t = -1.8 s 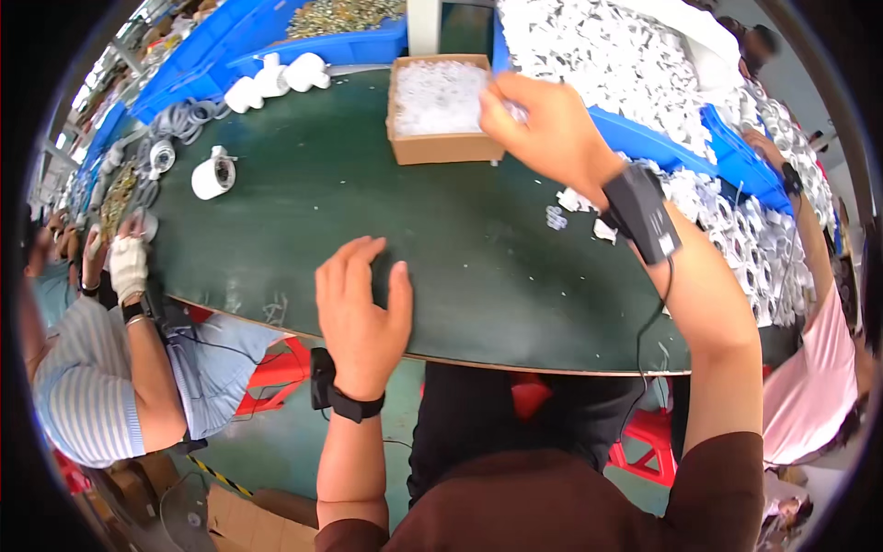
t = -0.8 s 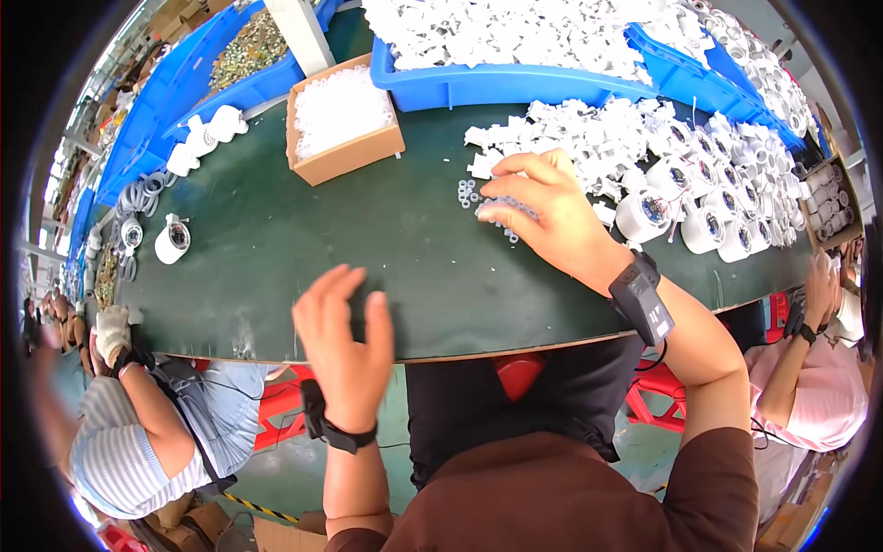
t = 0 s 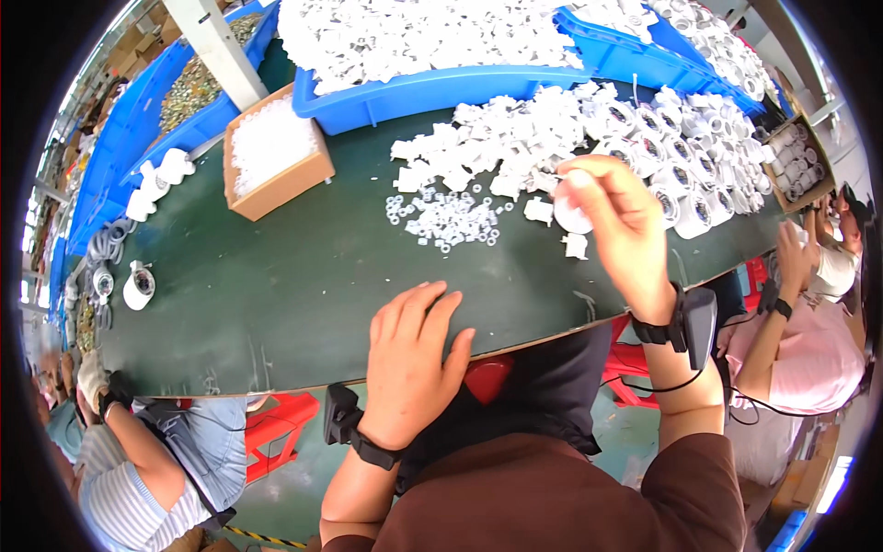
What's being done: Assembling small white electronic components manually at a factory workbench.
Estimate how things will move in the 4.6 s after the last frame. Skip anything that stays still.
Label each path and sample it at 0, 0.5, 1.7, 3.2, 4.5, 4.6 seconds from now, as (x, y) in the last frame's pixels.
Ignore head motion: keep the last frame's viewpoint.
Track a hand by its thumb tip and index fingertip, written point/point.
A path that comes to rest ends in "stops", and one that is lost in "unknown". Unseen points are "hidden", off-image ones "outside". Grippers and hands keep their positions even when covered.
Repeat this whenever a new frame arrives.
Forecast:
white cylindrical housing with wire: (575, 210) (600, 182) (395, 344) (384, 343) (396, 352) (400, 351)
small white plastic cover: (575, 246) (575, 246) (575, 246) (404, 330) (396, 339) (402, 338)
left hand: (460, 335)/(458, 296) (458, 341)/(459, 303) (413, 332)/(408, 317) (393, 328)/(389, 301) (410, 349)/(402, 322) (414, 348)/(407, 322)
right hand: (575, 180)/(560, 173) (595, 208)/(618, 155) (433, 329)/(427, 317) (427, 346)/(400, 302) (454, 326)/(437, 306) (471, 305)/(461, 288)

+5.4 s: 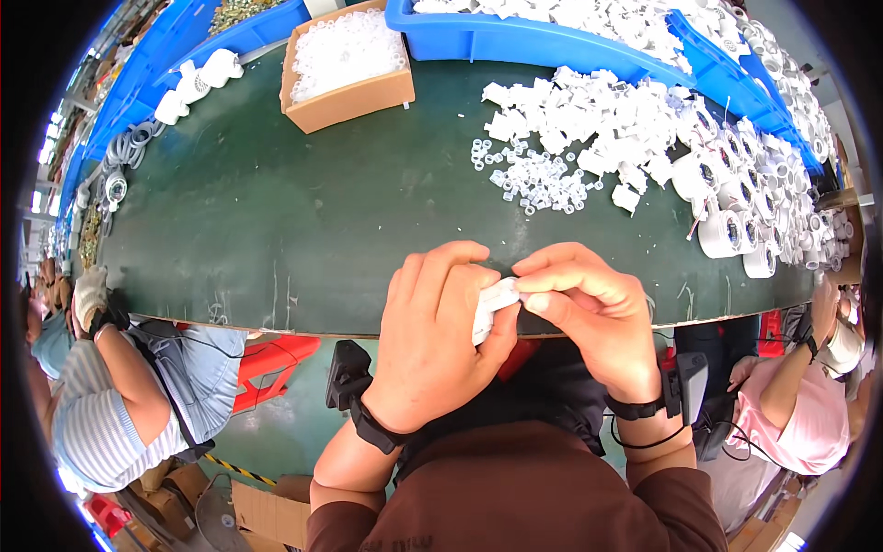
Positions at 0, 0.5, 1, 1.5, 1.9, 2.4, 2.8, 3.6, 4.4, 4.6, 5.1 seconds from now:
white cylindrical housing with wire: (487, 309) (485, 313) (457, 320) (237, 201) stops
white cylindrical housing with wire: (694, 175) (694, 175) (694, 175) (696, 177) (544, 303) (451, 324) (436, 315) (466, 324) (474, 333) (451, 329) (460, 306)
small white plastic cover: (499, 294) (490, 300) (480, 300) (255, 168) stops
small white plastic cover: (625, 199) (625, 199) (625, 199) (625, 199) (625, 199) (625, 199) (625, 199) (627, 199) (499, 272) (523, 270) (483, 297)
left hand: (493, 307)/(492, 276) (494, 304)/(494, 276) (471, 305)/(469, 292) (376, 282)/(353, 224) (526, 347)/(512, 253) (469, 340)/(463, 275) (452, 303)/(454, 279) (473, 305)/(471, 290) (492, 310)/(498, 295) (469, 301)/(471, 287) (464, 310)/(467, 265)
right hand: (532, 298)/(521, 280) (510, 288)/(499, 271) (499, 292)/(485, 281) (685, 182)/(720, 174) (570, 320)/(560, 298) (512, 288)/(504, 275) (494, 305)/(490, 290) (632, 216)/(634, 188) (509, 296)/(494, 245) (520, 300)/(510, 244) (489, 324)/(485, 272)

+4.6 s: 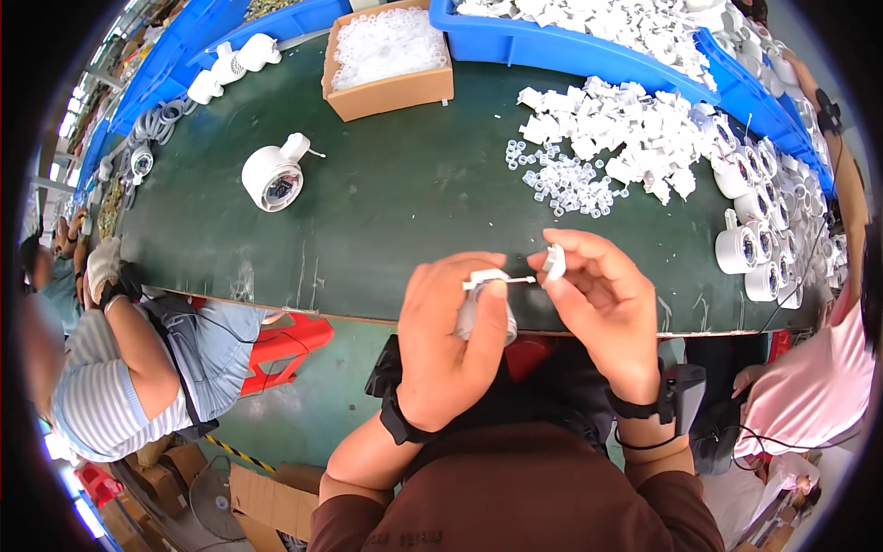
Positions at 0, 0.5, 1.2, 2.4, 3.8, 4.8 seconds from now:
white cylindrical housing with wire: (486, 312) (496, 290) (501, 309) (524, 299) (315, 168) (315, 168)
white cylindrical housing with wire: (735, 250) (735, 250) (735, 250) (735, 250) (734, 255) (527, 304)
small white plastic cover: (555, 262) (517, 284) (503, 293) (531, 286) (335, 132) (335, 132)
left hand: (501, 290)/(503, 276) (496, 297)/(501, 254) (516, 310)/(509, 270) (527, 297)/(530, 270) (427, 258)/(391, 190) (532, 309)/(532, 268)
right hand: (547, 294)/(543, 238) (518, 314)/(518, 262) (523, 321)/(519, 280) (553, 295)/(545, 274) (709, 263)/(752, 246) (583, 301)/(575, 293)

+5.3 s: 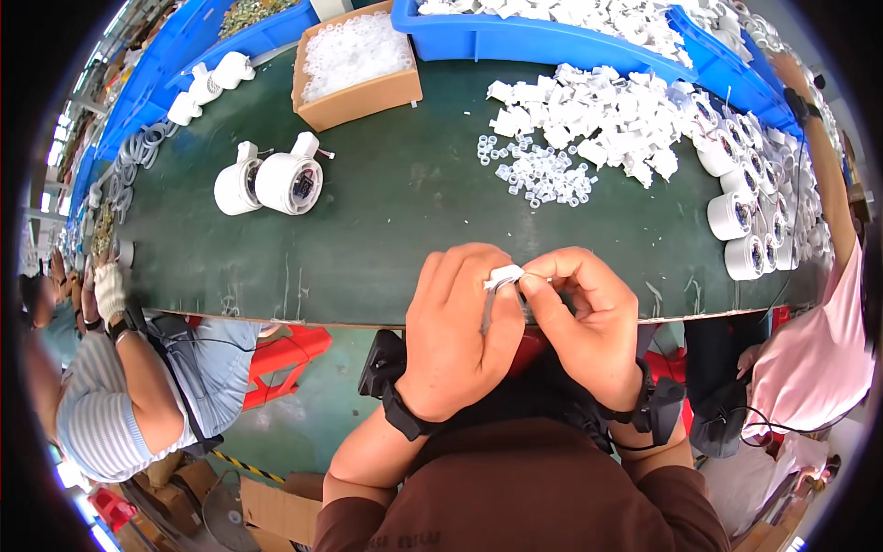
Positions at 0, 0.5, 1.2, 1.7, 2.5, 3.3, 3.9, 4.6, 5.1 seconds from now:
white cylindrical housing with wire: (494, 295) (491, 307) (507, 315) (494, 318) (470, 287) (483, 301) (473, 325) (484, 350) (470, 349)
small white plastic cover: hidden (621, 164) (539, 266) (515, 259) (494, 277) (496, 286) (494, 303) (496, 316) (497, 325)
left hand: (503, 291)/(508, 271) (502, 288)/(499, 276) (520, 293)/(522, 284) (509, 298)/(510, 282) (482, 295)/(480, 243) (497, 301)/(496, 262) (492, 314)/(489, 284) (500, 318)/(501, 307) (481, 329)/(478, 318)
right hand: (529, 289)/(525, 277) (611, 181)/(610, 174) (561, 262)/(552, 245) (519, 284)/(511, 233) (497, 308)/(491, 251) (604, 194)/(604, 185) (538, 310)/(530, 293) (518, 307)/(513, 292) (517, 319)/(502, 305)

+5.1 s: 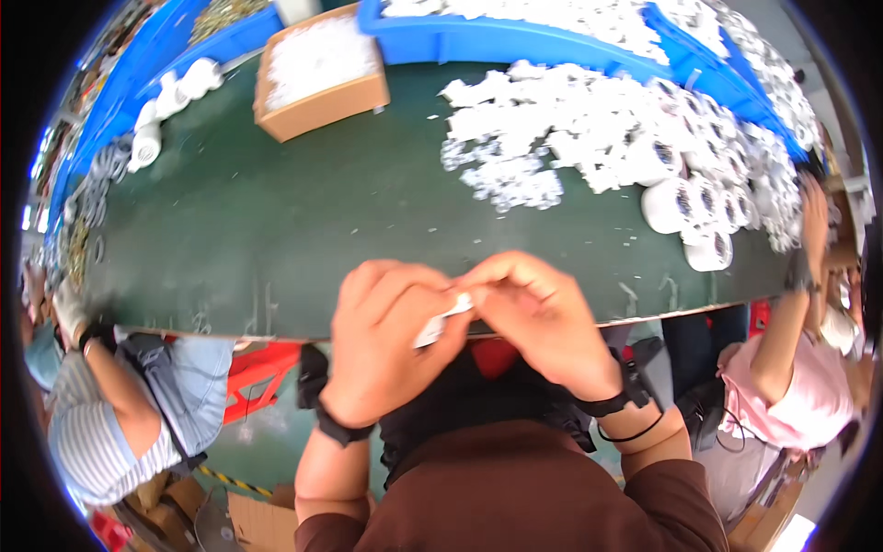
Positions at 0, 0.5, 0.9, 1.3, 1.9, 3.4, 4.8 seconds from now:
white cylindrical housing with wire: (436, 326) (176, 175) stops
white cylindrical housing with wire: (668, 206) (660, 204) (527, 280) (457, 302) (433, 303) (446, 328) (433, 284)
small white plastic cover: (459, 302) (184, 146) stops
small white plastic cover: hidden hidden hidden hidden hidden (475, 286) (454, 276)
left hand: (445, 310)/(441, 297) (335, 269)/(299, 218) (494, 315)/(474, 243) (469, 308)/(465, 270) (452, 297)/(453, 280) (462, 305)/(468, 297) (448, 292)/(442, 255)
right hand: (478, 297)/(463, 285) (642, 224)/(683, 183) (526, 307)/(551, 257) (478, 315)/(469, 248) (476, 290)/(468, 284) (501, 297)/(474, 269) (457, 309)/(455, 261)

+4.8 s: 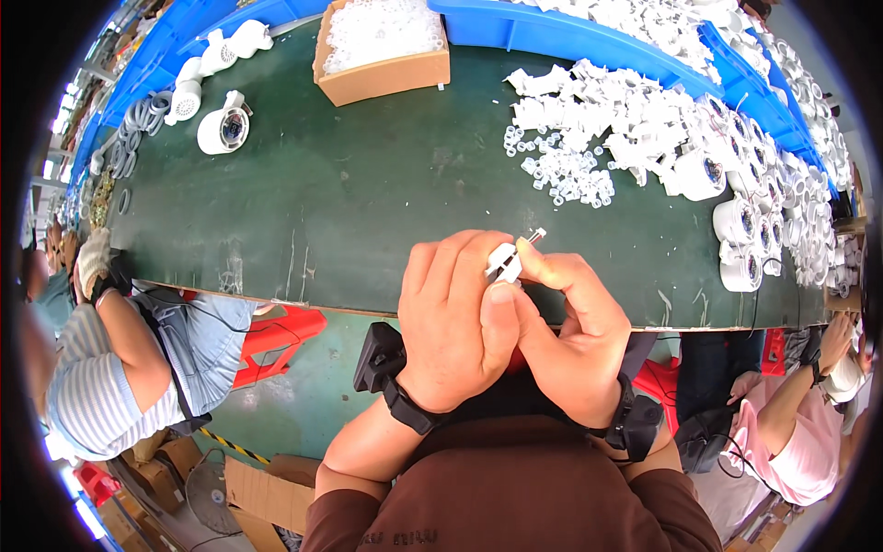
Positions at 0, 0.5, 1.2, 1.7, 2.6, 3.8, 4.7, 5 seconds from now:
white cylindrical housing with wire: (498, 272) (499, 267) (502, 300) (509, 297) (507, 300) (198, 197) stops
white cylindrical housing with wire: (698, 175) (698, 175) (698, 175) (698, 175) (698, 175) (695, 182) (493, 283) (496, 287)
small white plastic cover: (510, 266) (503, 258) (520, 280) (528, 284) (523, 283) (188, 195) hidden hidden
left hand: (507, 282)/(503, 243) (503, 278)/(504, 243) (508, 293)/(515, 261) (514, 299)/(527, 264) (514, 292)/(517, 271) (467, 287)/(465, 253) (497, 276)/(504, 253) (512, 278)/(513, 262)
right hand: (509, 301)/(516, 252) (504, 294)/(513, 248) (608, 217)/(610, 208) (613, 227)/(612, 215) (539, 276)/(532, 265) (682, 215)/(723, 170) (539, 278)/(543, 258) (528, 276)/(531, 263)

